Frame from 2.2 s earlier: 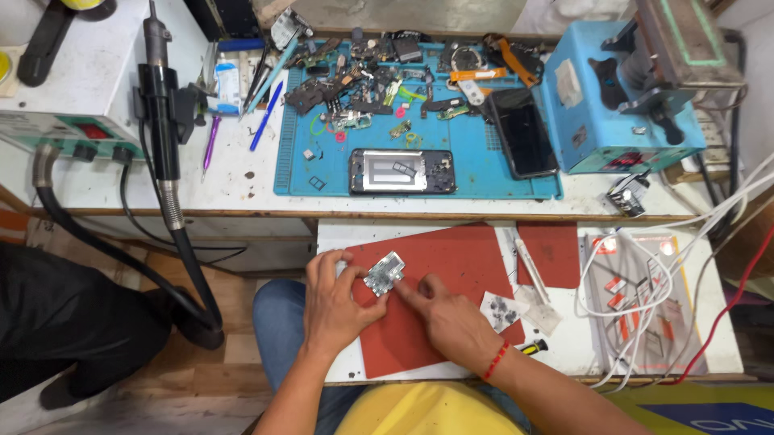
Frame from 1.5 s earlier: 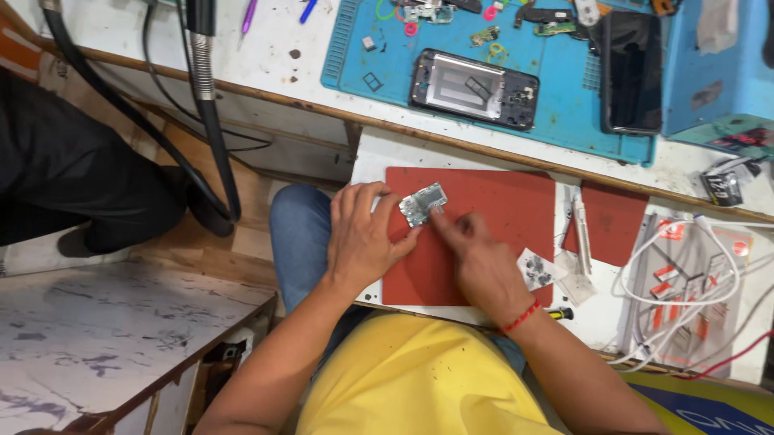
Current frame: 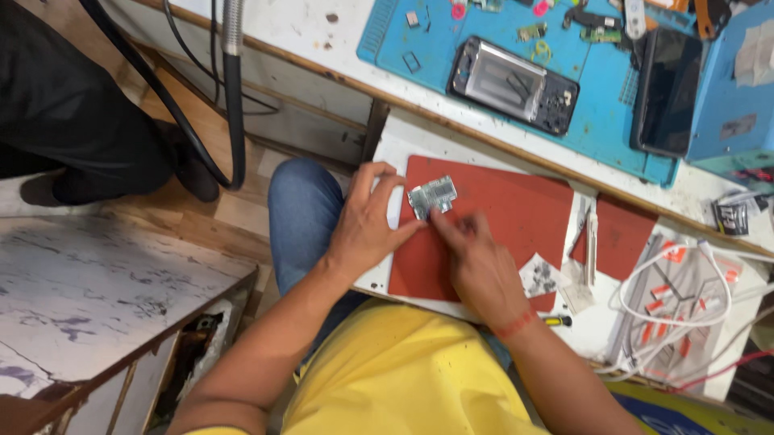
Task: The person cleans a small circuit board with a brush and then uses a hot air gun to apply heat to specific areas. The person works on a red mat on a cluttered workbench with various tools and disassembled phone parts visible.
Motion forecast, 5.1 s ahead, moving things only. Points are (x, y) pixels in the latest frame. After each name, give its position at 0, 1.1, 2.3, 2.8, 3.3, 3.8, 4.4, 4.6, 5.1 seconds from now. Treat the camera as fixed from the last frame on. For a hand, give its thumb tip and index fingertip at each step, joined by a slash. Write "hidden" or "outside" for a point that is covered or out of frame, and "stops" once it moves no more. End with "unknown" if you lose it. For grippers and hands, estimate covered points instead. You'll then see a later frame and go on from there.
small green circuit board: (432, 197) (431, 192) (442, 203) (444, 194) (446, 198) (453, 204) (445, 202) (445, 207) (440, 212)
purple toothbrush: (433, 214) (436, 205) (472, 195) (441, 200) (443, 215) (456, 220) (469, 202) (472, 201) (467, 207)
left hand: (418, 221)/(403, 177) (418, 220)/(406, 187) (427, 225)/(420, 190) (427, 219)/(420, 180) (431, 221)/(425, 181) (435, 222)/(424, 190) (434, 224)/(423, 193) (433, 229)/(419, 199) (429, 231)/(419, 192)
right hand: (458, 241)/(427, 200) (468, 252)/(438, 209) (490, 243)/(474, 203) (473, 238)/(445, 203) (486, 258)/(455, 212) (484, 259)/(458, 215) (483, 254)/(471, 210) (488, 247)/(475, 207) (483, 242)/(465, 201)

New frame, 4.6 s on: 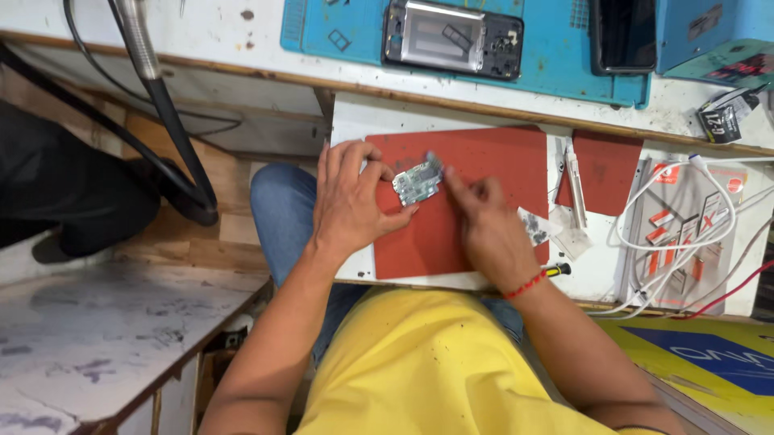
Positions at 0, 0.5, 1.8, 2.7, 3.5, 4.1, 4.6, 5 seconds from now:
small green circuit board: (416, 184) (412, 190) (413, 176) (421, 179) (418, 173) (424, 178) (426, 170) (420, 171)
purple toothbrush: (444, 172) (437, 179) (437, 159) (438, 177) (445, 170) (424, 198) (421, 187) (434, 163)
left hand: (410, 208)/(388, 181) (406, 211)/(386, 175) (409, 202)/(386, 176) (411, 205)/(390, 177) (411, 203)/(390, 175) (411, 203)/(393, 171) (408, 197)/(398, 165) (410, 201)/(395, 164)
right hand: (470, 215)/(448, 177) (461, 211)/(432, 174) (466, 207)/(442, 167) (470, 215)/(441, 179) (473, 220)/(450, 179) (465, 231)/(428, 190) (466, 220)/(428, 182) (470, 211)/(443, 172)

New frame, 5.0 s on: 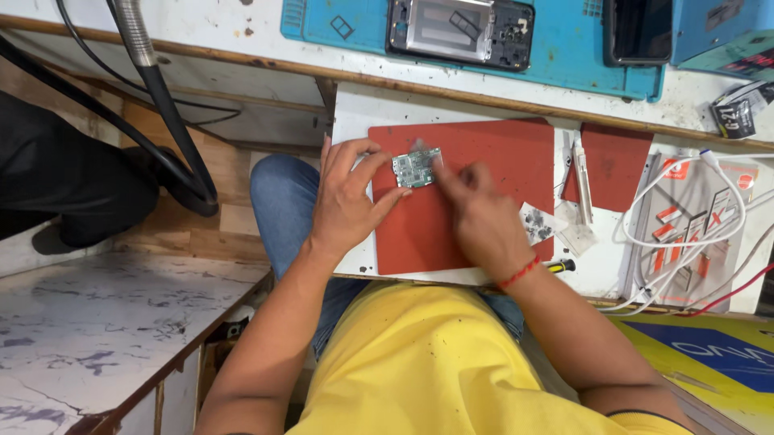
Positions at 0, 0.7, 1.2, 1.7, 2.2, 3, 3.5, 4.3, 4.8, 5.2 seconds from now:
small green circuit board: (416, 169) (414, 170) (422, 175) (406, 172) (406, 172) (406, 172) (401, 177) (405, 184) (404, 179) (411, 186)
purple toothbrush: (431, 161) (435, 173) (442, 197) (411, 204) (402, 247) (413, 242) (384, 186) (385, 198) stops
left hand: (406, 199)/(391, 162) (412, 195)/(396, 161) (416, 196)/(398, 156) (401, 200)/(407, 202) (406, 212)/(423, 218) (406, 250)/(420, 224) (373, 223)/(377, 189) (376, 228)/(380, 207) (378, 225)/(388, 207) (379, 223)/(384, 202)
right hand: (467, 210)/(440, 170) (468, 226)/(446, 181) (467, 227)/(442, 180) (414, 219)/(419, 209) (421, 207)/(418, 181) (438, 186)/(415, 186) (423, 193)/(418, 156) (431, 186)/(425, 160) stops

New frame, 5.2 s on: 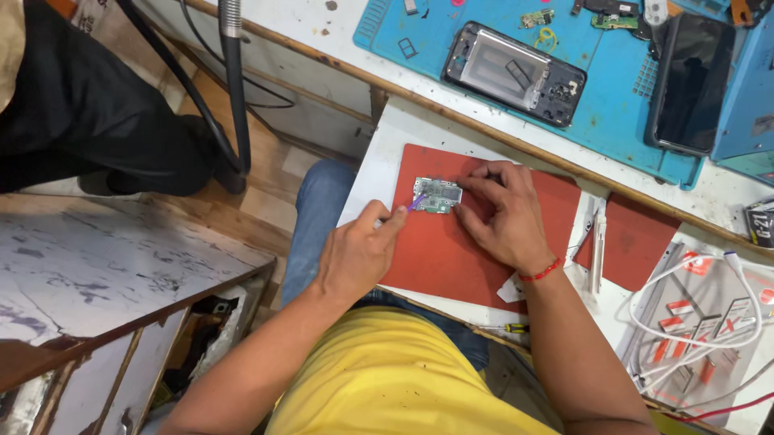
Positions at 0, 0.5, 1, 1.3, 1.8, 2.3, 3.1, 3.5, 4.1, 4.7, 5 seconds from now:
small green circuit board: (437, 195) (438, 180) (430, 188) (430, 182) (438, 171) (441, 173) (432, 181) (431, 184) (430, 179) (430, 183) (432, 189)
purple toothbrush: (409, 207) (412, 189) (413, 221) (397, 200) (415, 222) (417, 193) (402, 185) (410, 206) (423, 203) (418, 214) (420, 217)
left hand: (395, 224)/(406, 206) (390, 217)/(408, 192) (394, 234)/(412, 213) (378, 226)/(395, 204) (393, 234)/(408, 217) (393, 218)/(414, 198) (386, 213)/(401, 193) (387, 226)/(409, 204) (395, 227)/(415, 203) (395, 236)/(413, 206) (398, 233)/(419, 203)

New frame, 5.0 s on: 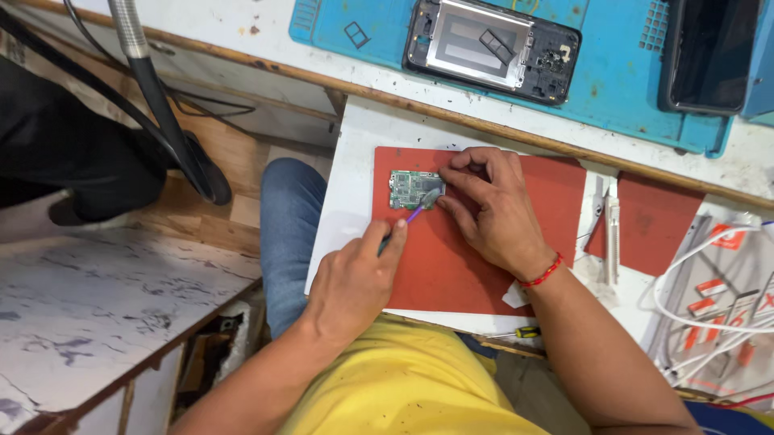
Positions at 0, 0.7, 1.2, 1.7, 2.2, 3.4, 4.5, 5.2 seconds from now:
small green circuit board: (415, 188) (417, 169) (417, 176) (413, 175) (410, 176) (419, 171) (421, 176) (415, 177)
purple toothbrush: (408, 219) (406, 184) (386, 185) (390, 200) (389, 208) (391, 197) (386, 198) (390, 206)
left hand: (384, 239)/(404, 203) (381, 228)/(397, 196) (365, 222)/(380, 196) (364, 234)/(381, 205) (364, 230)/(380, 204) (362, 228)/(382, 198) (363, 230)/(378, 200) (365, 230)/(384, 203)
right hand: (446, 196)/(444, 165) (445, 191)/(444, 158) (443, 190)/(438, 158) (437, 197)/(432, 156) (430, 198)/(427, 156) (431, 194)/(435, 155) (437, 193)/(440, 151) (438, 188)/(439, 156)

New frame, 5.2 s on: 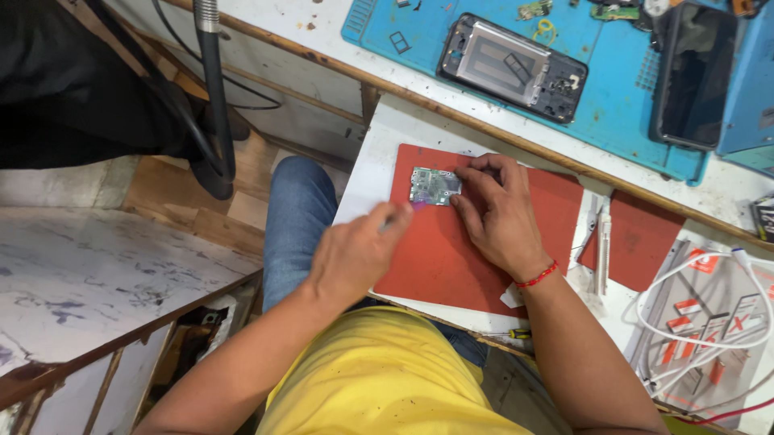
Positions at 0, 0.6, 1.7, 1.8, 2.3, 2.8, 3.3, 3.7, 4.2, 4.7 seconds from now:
purple toothbrush: (412, 208) (416, 212) (405, 193) (420, 200) (421, 193) (418, 205) (396, 196) (410, 201) (411, 197) (409, 193)
left hand: (387, 228)/(408, 204) (389, 232)/(409, 212) (389, 217)/(405, 195) (394, 227)/(416, 206) (395, 221)/(417, 196) (388, 231)/(410, 206) (371, 215)/(394, 197) (383, 227)/(406, 202) (396, 225)/(406, 204) (399, 222)/(406, 199)

